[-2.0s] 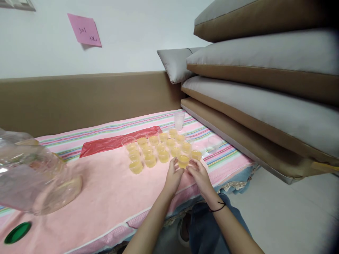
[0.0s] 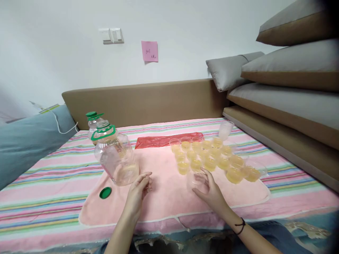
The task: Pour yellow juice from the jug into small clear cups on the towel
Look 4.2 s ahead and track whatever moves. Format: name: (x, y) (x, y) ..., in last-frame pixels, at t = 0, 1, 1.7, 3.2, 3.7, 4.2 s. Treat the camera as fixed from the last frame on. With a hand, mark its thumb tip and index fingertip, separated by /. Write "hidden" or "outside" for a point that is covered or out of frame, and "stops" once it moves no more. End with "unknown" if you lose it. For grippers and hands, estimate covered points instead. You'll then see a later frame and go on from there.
large clear jug with pink label: (117, 157) (117, 157) (119, 159) (192, 226) (229, 241) (257, 243)
small clear plastic cup: (195, 181) hidden hidden hidden (189, 188) (189, 188)
left hand: (152, 177)/(151, 174) (92, 168)/(90, 166) (121, 169)/(106, 156) outside/(183, 184) outside/(210, 205) (225, 248)/(239, 229)
right hand: (195, 187)/(201, 170) (177, 163)/(180, 156) (120, 166)/(130, 142) (198, 163)/(189, 166) (262, 229)/(256, 174) (263, 206)/(236, 186)

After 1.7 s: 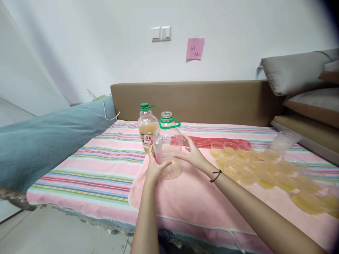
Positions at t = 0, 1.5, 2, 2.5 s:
large clear jug with pink label: (168, 148) outside outside outside
left hand: (172, 159)/(154, 143) outside/(270, 191) outside/(310, 228) outside
right hand: (173, 155)/(180, 133) outside unknown

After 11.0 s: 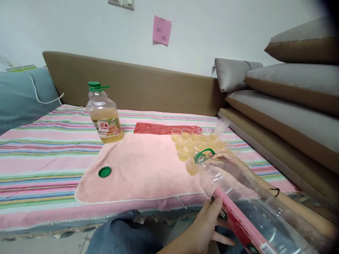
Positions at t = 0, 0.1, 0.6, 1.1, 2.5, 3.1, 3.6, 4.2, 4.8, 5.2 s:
large clear jug with pink label: (246, 208) (243, 207) (228, 205) (163, 170) (73, 157) (115, 146) (120, 146) (117, 147) (116, 148) (69, 140)
green screw cap: (105, 171) (105, 171) (105, 171) (105, 171) (102, 158) (107, 103) (103, 106) (108, 109) (97, 111) (18, 93)
left hand: (218, 196)/(229, 204) (215, 195)/(225, 202) (237, 215)/(218, 186) (176, 187)/(155, 160) (80, 165)/(27, 157) (116, 162)/(77, 148) (119, 164)/(86, 144) (118, 164)/(85, 146) (116, 167)/(84, 148) (77, 147)/(34, 141)
right hand: (220, 156)/(212, 156) (226, 158)/(214, 160) (250, 171)/(225, 158) (238, 188)/(220, 164) (105, 161)/(105, 149) (111, 118)/(107, 106) (115, 118)/(99, 110) (100, 111)/(122, 118) (89, 108)/(113, 119) (132, 154)/(151, 171)

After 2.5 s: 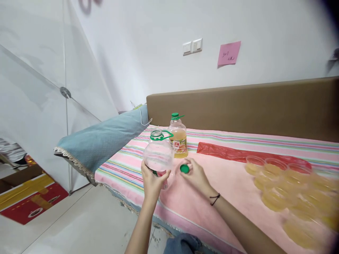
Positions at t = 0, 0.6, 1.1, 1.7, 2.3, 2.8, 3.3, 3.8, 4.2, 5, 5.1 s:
large clear jug with pink label: (159, 159) (185, 158) (188, 159) (186, 159) (185, 160) (157, 147) (156, 145) (153, 144) stops
green screw cap: (184, 169) (201, 131) (203, 135) (196, 134) (189, 134) (151, 123) (153, 122) (154, 117) (154, 117) hidden hidden
small clear plastic cup: (302, 231) (302, 231) (302, 231) (302, 231) (302, 231) (302, 231) (302, 231) (302, 231) (302, 231) outside outside
left hand: (168, 169)/(148, 157) (192, 175)/(169, 157) (194, 177)/(174, 156) (192, 177)/(173, 156) (191, 179)/(172, 158) (165, 155)/(149, 147) (166, 152)/(145, 144) unknown
right hand: (182, 171)/(183, 161) (199, 141)/(196, 131) (206, 143)/(194, 135) (188, 134)/(202, 139) (183, 132)/(195, 140) (221, 178)/(241, 202) (245, 224)/(261, 247) outside (336, 238)/(324, 225) outside outside

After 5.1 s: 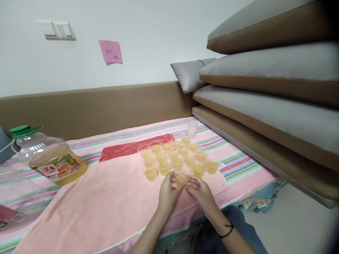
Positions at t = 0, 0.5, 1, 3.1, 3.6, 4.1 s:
stack of clear plastic cups: (192, 128) (192, 128) (192, 128) (219, 130) (233, 147) (235, 144)
left hand: (182, 184)/(176, 173) (184, 181)/(181, 173) (185, 182)/(183, 174) unknown
right hand: (185, 185)/(186, 178) (189, 185)/(190, 177) (190, 184)/(191, 177) (214, 131)/(228, 118) (231, 147)/(244, 132) (236, 145)/(230, 126)

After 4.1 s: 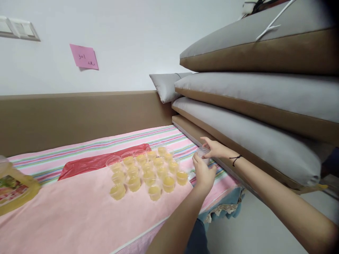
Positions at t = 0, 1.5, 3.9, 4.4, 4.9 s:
green-capped jug of yellow juice: (13, 187) (13, 187) outside outside outside
stack of clear plastic cups: (202, 157) (191, 183) hidden hidden hidden
left hand: (213, 167)/(199, 152) (161, 221)/(153, 200) unknown
right hand: (204, 157)/(200, 139) (164, 170)/(158, 135) outside outside outside

